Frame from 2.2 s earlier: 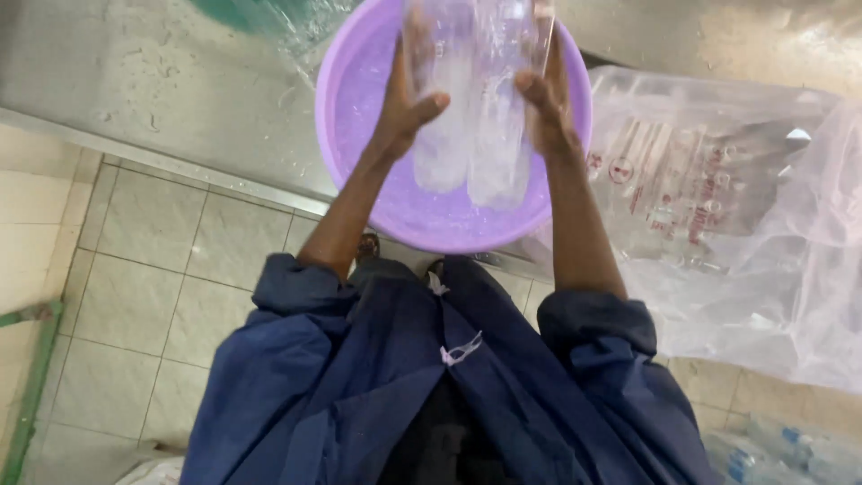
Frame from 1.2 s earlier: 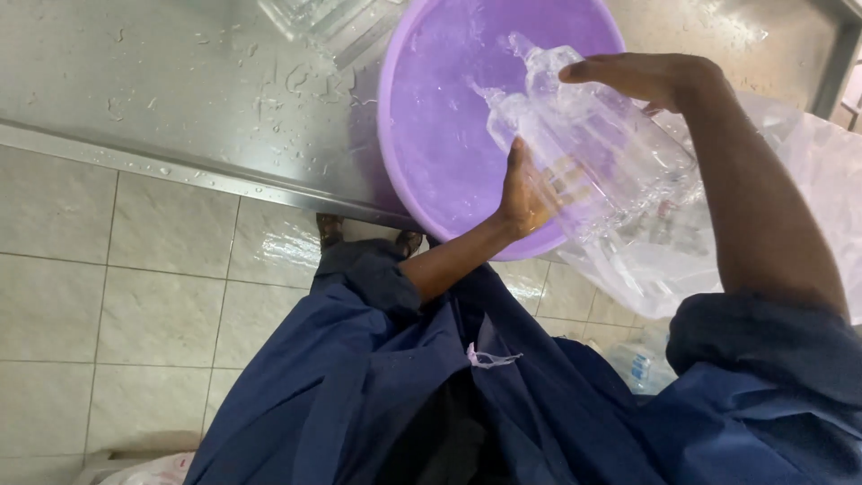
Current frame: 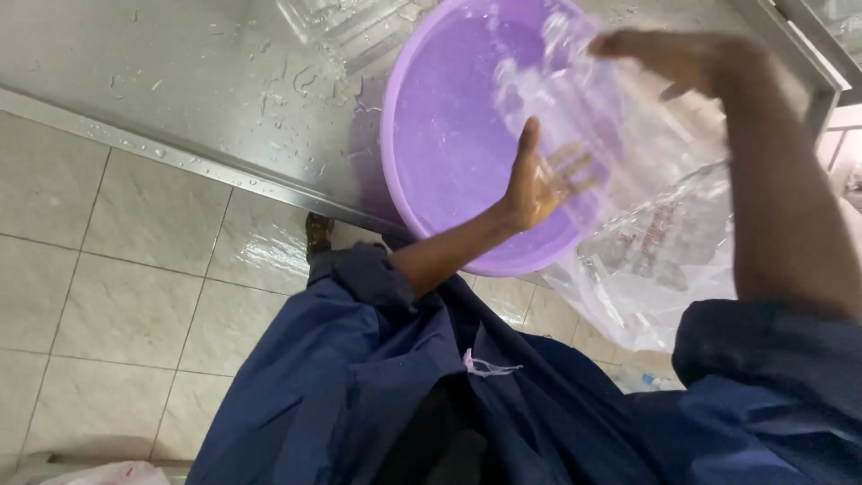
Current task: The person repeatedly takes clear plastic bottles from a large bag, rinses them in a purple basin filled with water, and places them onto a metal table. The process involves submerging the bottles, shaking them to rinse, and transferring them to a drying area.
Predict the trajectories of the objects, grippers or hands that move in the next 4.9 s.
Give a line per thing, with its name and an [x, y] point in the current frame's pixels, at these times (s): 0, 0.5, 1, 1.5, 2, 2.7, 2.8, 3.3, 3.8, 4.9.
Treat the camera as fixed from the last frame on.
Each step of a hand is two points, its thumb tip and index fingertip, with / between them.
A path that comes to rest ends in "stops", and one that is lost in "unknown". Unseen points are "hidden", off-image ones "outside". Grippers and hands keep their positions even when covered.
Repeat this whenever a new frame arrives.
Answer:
bunch of clear plastic bottles: [609, 121] [578, 111] outside outside hidden hidden hidden hidden hidden hidden
large translucent bag of bottles: [700, 242] [700, 242] [700, 242] [700, 242] [700, 242] [700, 242] [700, 242] [716, 286] [664, 260] [664, 260]
left hand: [533, 127]/[538, 120] [515, 107]/[498, 69] outside outside outside [622, 297]/[623, 270] [634, 286]/[626, 260] [646, 226]/[638, 205] [619, 164]/[632, 138] [611, 224]/[644, 186]
right hand: [598, 42]/[605, 33] [616, 29]/[602, 2] outside outside [576, 83]/[580, 74] [644, 246]/[650, 240] [638, 237]/[651, 233] [713, 250]/[763, 252] [685, 209]/[709, 209] [645, 209]/[674, 212]

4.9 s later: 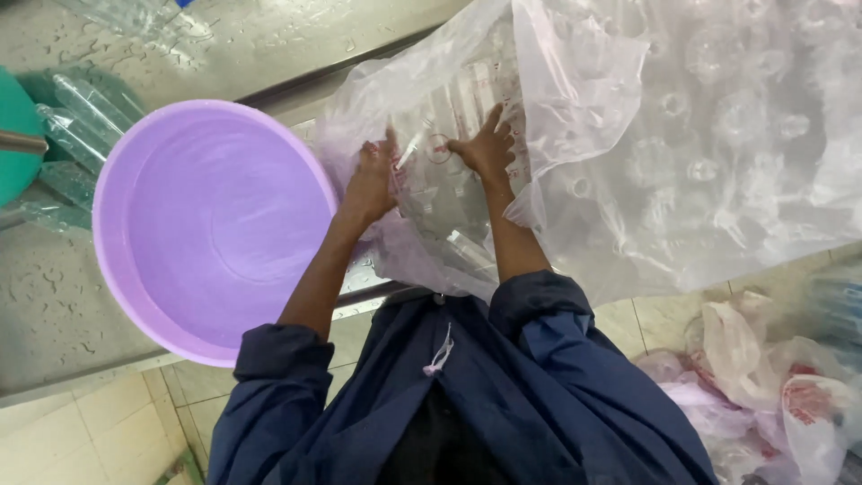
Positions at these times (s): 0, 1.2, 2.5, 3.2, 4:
bunch of clear plastic bottles: [438, 124] [431, 101] [181, 236] [197, 187] [166, 202]
left hand: [394, 199]/[389, 138] [391, 125]/[403, 122] [133, 275]/[139, 244] [207, 232]/[153, 206] [155, 244]/[86, 182]
right hand: [444, 142]/[503, 104] [462, 121]/[482, 114] [239, 247]/[279, 208] [248, 203]/[227, 156] [199, 172]/[153, 143]

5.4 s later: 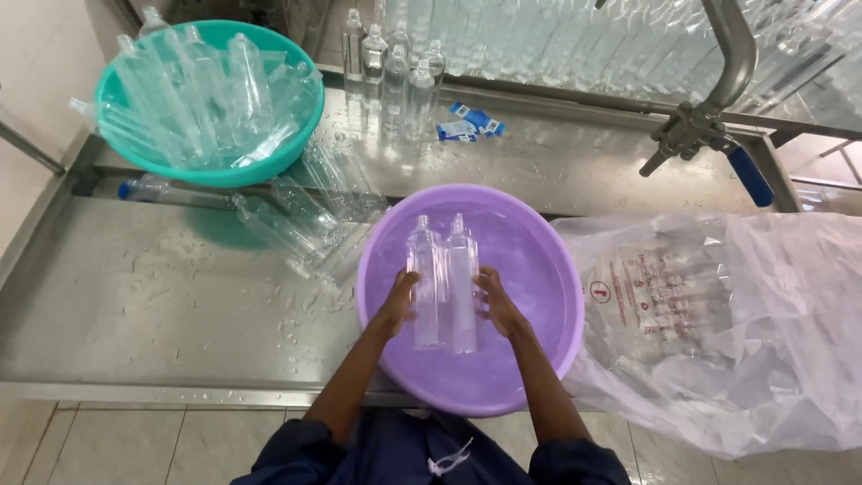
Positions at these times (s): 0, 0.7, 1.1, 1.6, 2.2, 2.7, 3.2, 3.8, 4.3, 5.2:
bunch of clear plastic bottles: [443, 287] [463, 297] [461, 310] [454, 319] [464, 310] [485, 237] [503, 260] [461, 275] [441, 276] [511, 248]
left hand: [424, 267]/[405, 263] [465, 261]/[437, 254] [466, 278]/[434, 270] [455, 286]/[424, 281] [459, 281]/[424, 279] [486, 256]/[438, 209] [481, 273]/[441, 229] [433, 261]/[434, 259] [430, 246]/[422, 253] [440, 265]/[497, 279]
right hand: [476, 270]/[478, 263] [477, 264]/[491, 275] [477, 281]/[487, 278] [462, 277]/[480, 277] [480, 284]/[490, 274] [508, 281]/[514, 252] [521, 278]/[541, 233] [449, 252]/[488, 224] [460, 242]/[484, 242] [441, 237]/[491, 194]

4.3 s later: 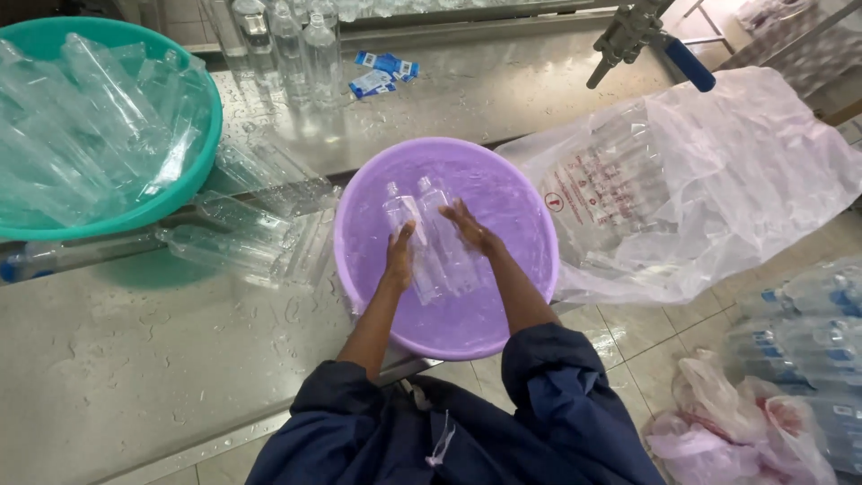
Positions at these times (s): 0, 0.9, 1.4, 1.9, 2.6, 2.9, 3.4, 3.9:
bunch of clear plastic bottles: [431, 242] [510, 196] [500, 203] [218, 327] [67, 382] stops
clear plastic bottle: [222, 252] [222, 252] [222, 252] [222, 252] [222, 252] [218, 250] [229, 336] [339, 245]
clear plastic bottle: [310, 245] [310, 245] [310, 245] [310, 245] [310, 245] [316, 236] [264, 304] [366, 249]
left hand: [414, 218]/[400, 226] [443, 236]/[491, 228] [451, 230]/[490, 222] [174, 303]/[160, 310] [275, 278]/[243, 262] [262, 246]/[206, 242] [252, 367]/[191, 355] [346, 275]/[318, 256]
right hand: [439, 203]/[456, 194] [437, 208]/[464, 146] [445, 205]/[465, 146] [256, 263]/[240, 270] [282, 318]/[289, 302] [308, 248]/[349, 224] [261, 345]/[286, 298] [372, 298]/[381, 275]

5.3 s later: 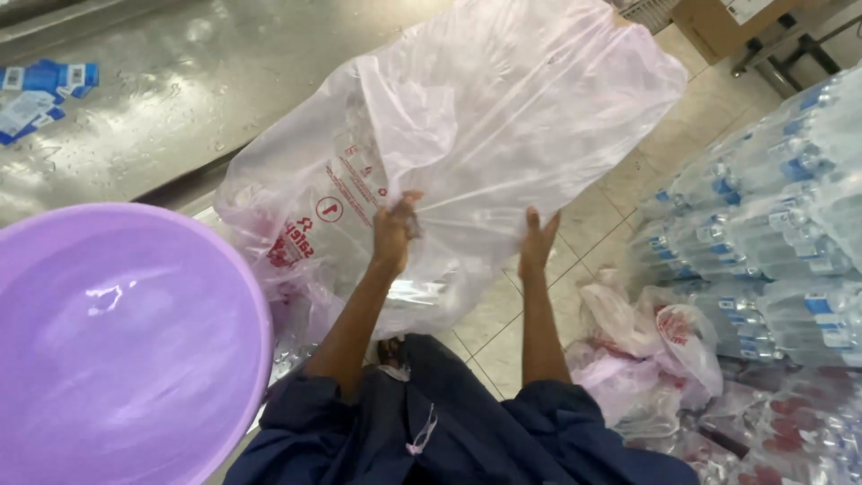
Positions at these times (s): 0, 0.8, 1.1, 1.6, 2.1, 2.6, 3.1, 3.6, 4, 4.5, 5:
large translucent bag of bottles: [451, 162] [423, 151] [418, 137] [493, 84] [500, 86] [297, 251] stops
clear plastic bottle: hidden hidden hidden hidden hidden hidden [308, 294] [84, 454] [3, 471] [38, 420] [63, 398]
clear plastic bottle: hidden hidden hidden hidden hidden hidden [371, 271] [98, 340] [98, 340] [72, 333] [87, 336]
left hand: [410, 196]/[417, 194] [386, 228]/[349, 221] [372, 206]/[340, 235] [382, 128]/[404, 148] [501, 158]/[482, 165] [335, 281]/[325, 280] [330, 286]/[280, 294] [47, 445]/outside outside outside [46, 378]/[6, 393]
right hand: [533, 208]/[557, 205] [583, 133]/[616, 127] [563, 105]/[580, 110] [655, 51]/[645, 58] [653, 41]/[656, 45] [467, 195]/[454, 184] [370, 304]/[337, 262] [234, 352]/[201, 329] [34, 368]/[37, 307] [37, 370]/[58, 303] [35, 366]/[91, 305]

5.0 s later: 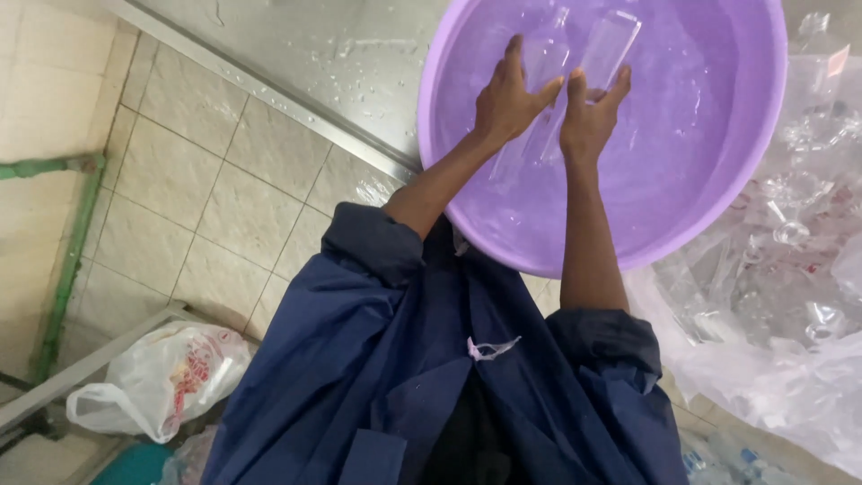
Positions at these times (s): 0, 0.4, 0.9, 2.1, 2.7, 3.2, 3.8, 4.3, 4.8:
clear plastic bottle: [531, 97] [523, 126] [540, 47] [659, 37] [560, 62] outside [413, 3] outside outside
clear plastic bottle: [593, 81] [584, 87] [598, 67] [762, 62] [660, 63] [605, 32] [511, 6] outside outside
left hand: [561, 82]/[515, 37] [558, 94]/[521, 53] [555, 82]/[530, 31] [666, 57]/outside [626, 11]/outside outside outside outside [702, 233]/[807, 185]
right hand: [579, 72]/[628, 67] [563, 85]/[628, 76] [565, 71]/[626, 77] [709, 76]/[795, 17] [710, 58]/[708, 25] [665, 2]/outside outside [594, 45]/[596, 20] [737, 216]/[814, 209]

